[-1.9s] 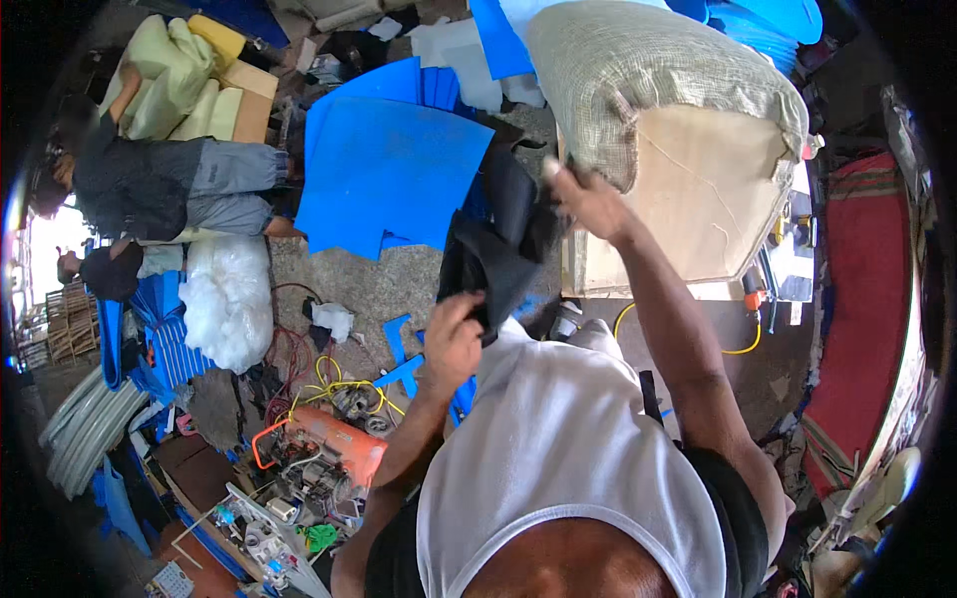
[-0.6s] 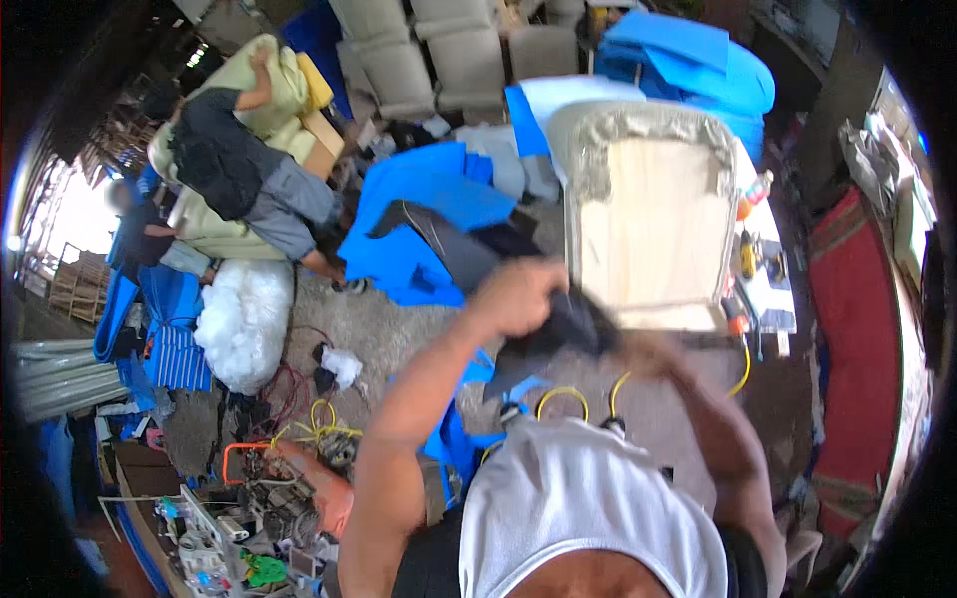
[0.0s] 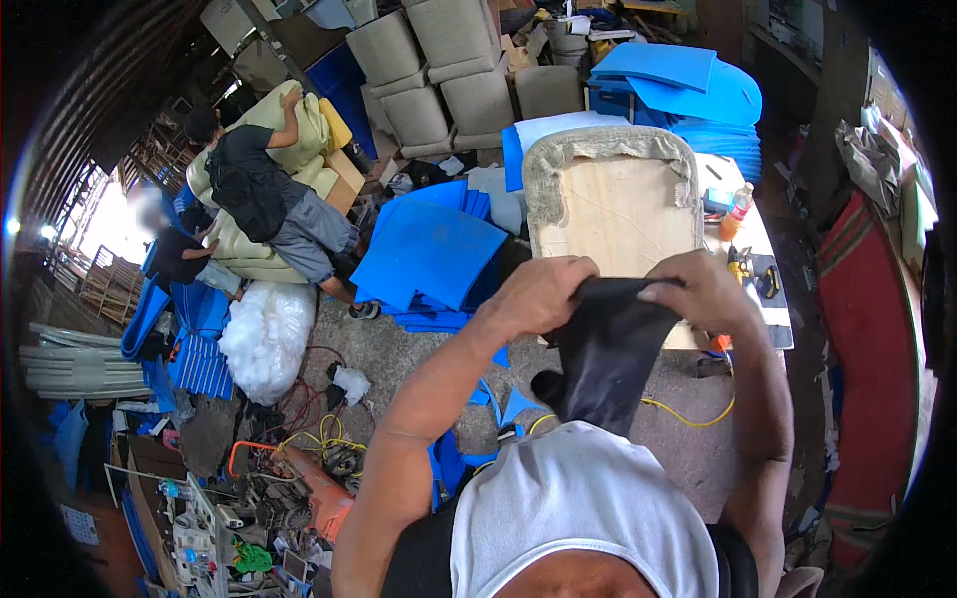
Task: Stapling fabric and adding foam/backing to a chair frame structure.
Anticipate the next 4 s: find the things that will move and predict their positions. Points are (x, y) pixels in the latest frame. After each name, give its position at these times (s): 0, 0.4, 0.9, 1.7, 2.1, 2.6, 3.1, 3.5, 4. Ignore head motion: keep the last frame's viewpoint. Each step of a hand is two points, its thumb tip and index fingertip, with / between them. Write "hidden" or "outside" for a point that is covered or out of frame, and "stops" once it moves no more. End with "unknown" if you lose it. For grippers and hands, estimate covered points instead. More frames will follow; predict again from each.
black fabric sheet: (610, 347) (604, 236) (606, 216) (640, 391) (641, 298) (625, 224) (623, 207) (621, 252) (614, 202)
left hand: (579, 299)/(591, 276) (466, 179)/(477, 162) (434, 147)/(417, 128) (541, 371)/(523, 364) (534, 276)/(525, 267) (507, 200)/(503, 201) (467, 169)/(463, 173) (464, 245)/(462, 245) (483, 159)/(481, 161)
right hand: (650, 298)/(653, 284) (785, 162)/(789, 143) (829, 194)/(838, 170) (731, 355)/(732, 351) (758, 245)/(755, 242) (749, 176)/(747, 179) (713, 153)/(709, 156) (739, 264)/(737, 263) (726, 160)/(724, 161)

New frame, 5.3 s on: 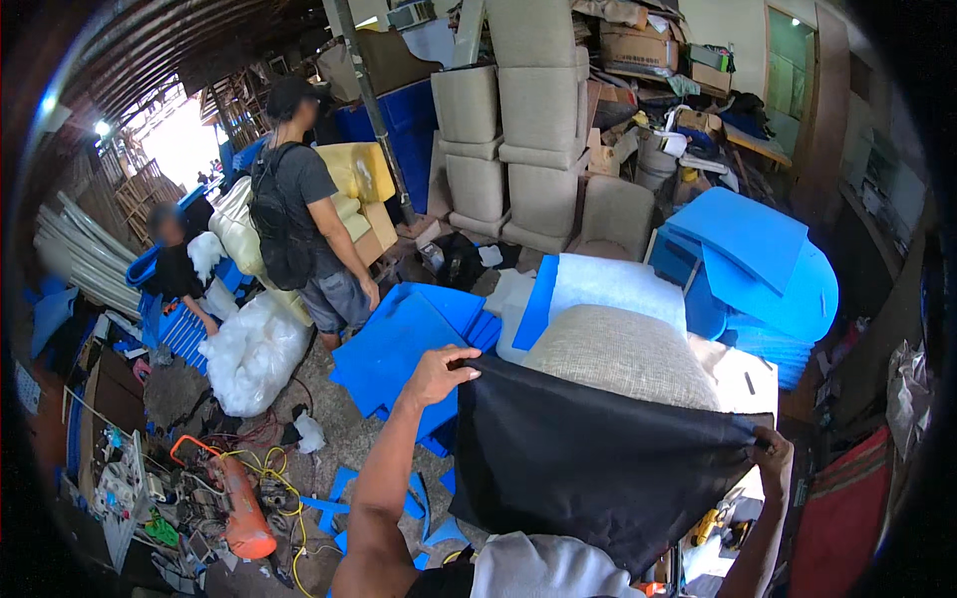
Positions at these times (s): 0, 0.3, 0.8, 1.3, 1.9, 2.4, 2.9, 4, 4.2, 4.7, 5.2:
black fabric sheet: (591, 460) (580, 468) (579, 490) (604, 463) (640, 484) (659, 472) (651, 469) (629, 466) (620, 459) (633, 470) (637, 461)
orange pneumatic staple gun: (656, 576) (656, 576) (656, 576) (656, 576) (656, 576) (653, 558) (659, 557) outside outside (723, 489) (723, 451)
left hand: (476, 375)/(478, 357) (470, 380)/(473, 365) (420, 408)/(423, 401) (478, 335)/(473, 324) (675, 403)/(681, 393) (670, 407)/(680, 384) (681, 415)/(682, 395) (696, 418)/(693, 414) (702, 419)/(698, 415) (693, 415)/(695, 397) (694, 413)/(696, 393)
right hand: (753, 453)/(756, 435) (755, 461)/(757, 447) (740, 504)/(740, 494) (732, 424)/(732, 419) (738, 428)/(738, 421) (640, 577)/(644, 576) (635, 573)/(644, 572) outside outside (684, 523)/(698, 513) (685, 486)/(698, 480)

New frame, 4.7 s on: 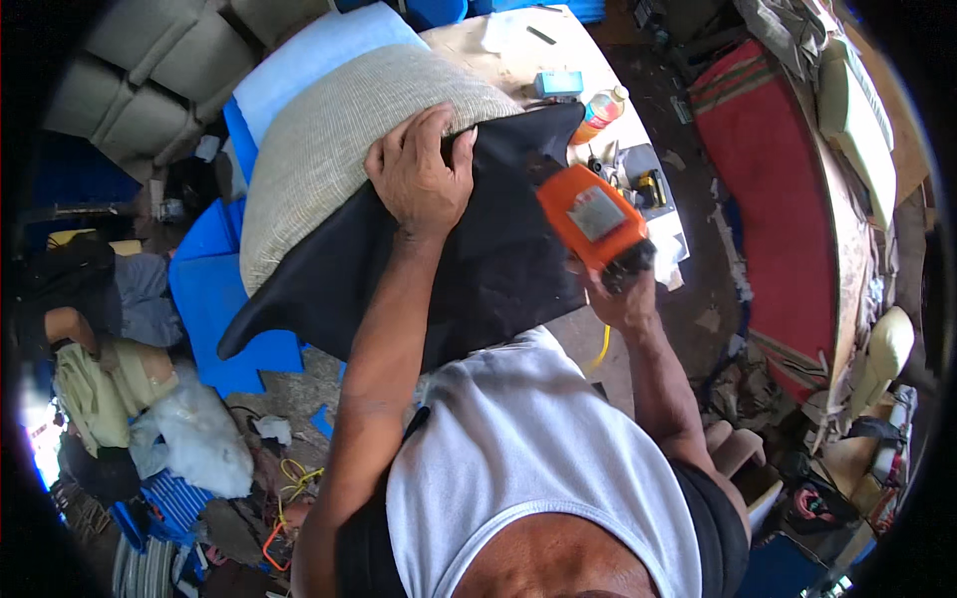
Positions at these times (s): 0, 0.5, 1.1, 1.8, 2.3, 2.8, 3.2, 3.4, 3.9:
black fabric sheet: (449, 262) (442, 261) (421, 275) (415, 256) (410, 250) (408, 251) (408, 257) (409, 260) (410, 265)
orange pneumatic staple gun: (592, 220) (550, 173) (561, 176) (530, 186) (529, 213) (485, 218) (445, 248) (417, 246) (383, 261)
left hand: (470, 135)/(452, 114) (470, 132)/(449, 110) (266, 265)/(239, 258) (270, 268)/(258, 269) (257, 264)/(254, 269) (258, 268)/(255, 277) (258, 265)/(255, 273) stops
right hand: (571, 268)/(580, 243) (535, 228)/(547, 205) (529, 206)/(540, 184) (524, 190)/(541, 167) (524, 211)/(540, 182) (497, 225)/(514, 191) (476, 244)/(493, 206) (460, 248)/(477, 209) (429, 271)/(426, 232)

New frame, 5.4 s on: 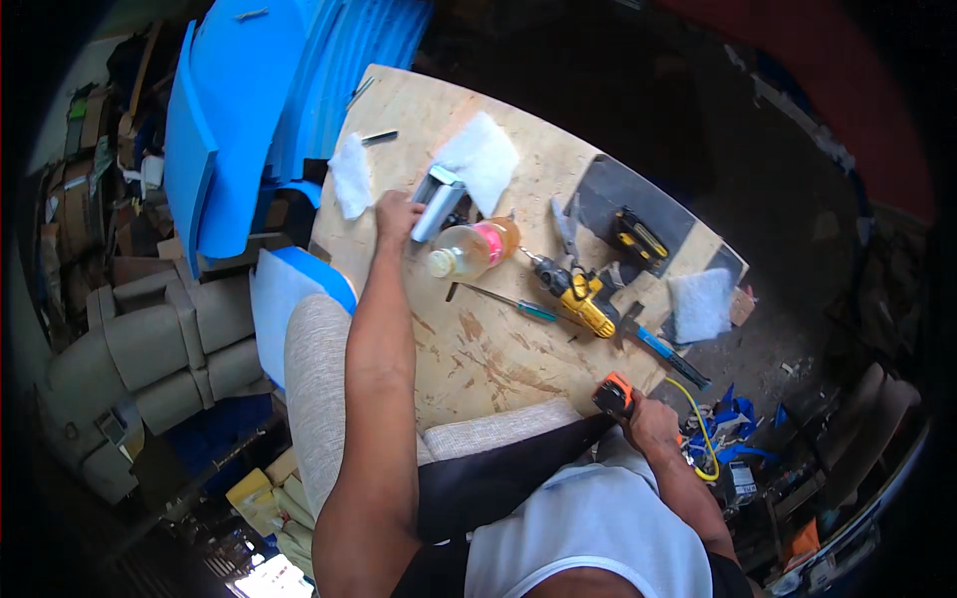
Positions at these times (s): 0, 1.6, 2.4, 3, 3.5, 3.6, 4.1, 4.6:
orange pneumatic staple gun: (616, 399) (609, 397) (672, 395) outside (675, 553) (681, 588) outside outside
strip of metal staples: hidden hidden (505, 507) (492, 558) (483, 593) outside outside hidden
left hand: (419, 192)/(413, 189) (436, 286)/(460, 296) (547, 506)/(528, 497) (559, 588)/(513, 585) (532, 569)/(523, 548) outside/(486, 590) outside outside
right hand: (618, 417)/(636, 400) (622, 417)/(633, 396) (665, 424)/(667, 414) outside/(591, 589) (686, 564)/(660, 541) (711, 592)/(660, 574) outside outside

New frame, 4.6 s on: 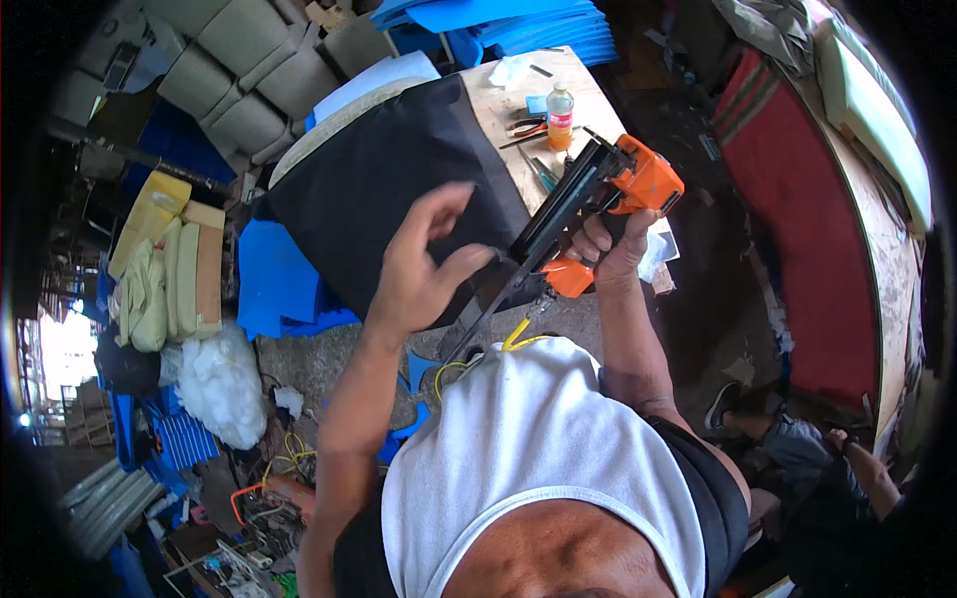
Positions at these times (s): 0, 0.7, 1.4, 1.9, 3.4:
black fabric sheet: (389, 187) (389, 187) (393, 226) (397, 234) (412, 222)
orange pneumatic staple gun: (625, 185) (464, 178) (367, 201) (345, 195) (437, 139)
left hand: (484, 252)/(469, 203) (422, 236)/(393, 212) (303, 194)/(275, 182) (292, 184)/(291, 189) (337, 151)/(324, 130)
right hand: (663, 219)/(590, 192) (458, 216)/(442, 186) (351, 239)/(366, 242) (337, 231)/(349, 212) (422, 171)/(439, 153)

